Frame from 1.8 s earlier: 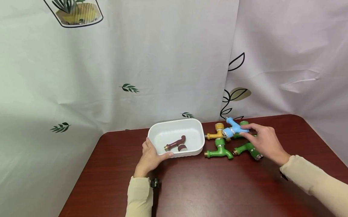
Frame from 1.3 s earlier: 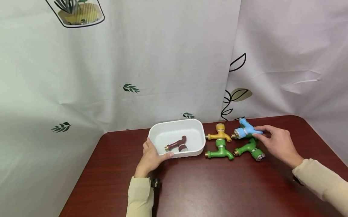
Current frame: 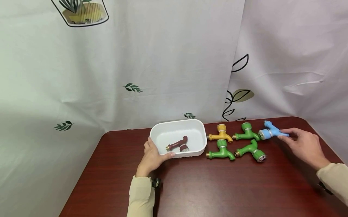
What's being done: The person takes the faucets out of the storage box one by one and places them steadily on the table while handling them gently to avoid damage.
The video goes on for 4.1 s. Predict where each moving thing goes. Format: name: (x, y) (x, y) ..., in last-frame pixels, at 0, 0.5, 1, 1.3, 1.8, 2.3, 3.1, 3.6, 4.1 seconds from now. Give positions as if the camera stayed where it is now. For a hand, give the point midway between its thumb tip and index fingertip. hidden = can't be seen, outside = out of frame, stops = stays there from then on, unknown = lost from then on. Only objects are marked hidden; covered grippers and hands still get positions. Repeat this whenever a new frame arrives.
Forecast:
right hand: (282, 135) (284, 137) (282, 136) (280, 138) (279, 140) (279, 141) (275, 135) (268, 131) (256, 132)

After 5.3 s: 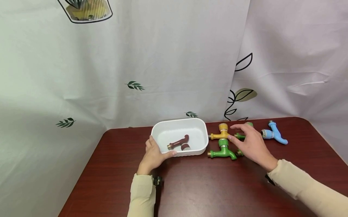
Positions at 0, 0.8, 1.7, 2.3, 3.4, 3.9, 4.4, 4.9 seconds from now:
right hand: (229, 133) (207, 134) (190, 139) (182, 143) (179, 148) (179, 147) (180, 145) (182, 142)

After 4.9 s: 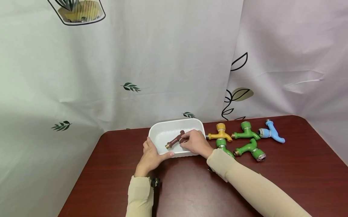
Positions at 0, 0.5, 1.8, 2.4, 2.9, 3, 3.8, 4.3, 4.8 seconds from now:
brown faucet: (178, 139) (178, 137) (185, 135) (198, 134) (209, 135) (213, 135) (235, 138) (249, 143) (260, 145)
right hand: (179, 143) (180, 142) (190, 140) (206, 140) (218, 140) (222, 140) (246, 144) (258, 149) (273, 150)

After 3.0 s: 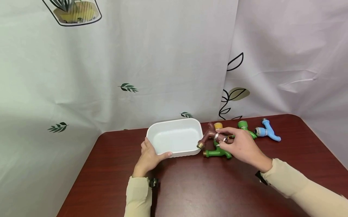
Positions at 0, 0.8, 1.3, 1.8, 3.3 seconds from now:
brown faucet: (210, 134) (232, 137) (245, 142) (257, 143) (271, 150)
right hand: (219, 139) (243, 143) (255, 148) (269, 149) (283, 154)

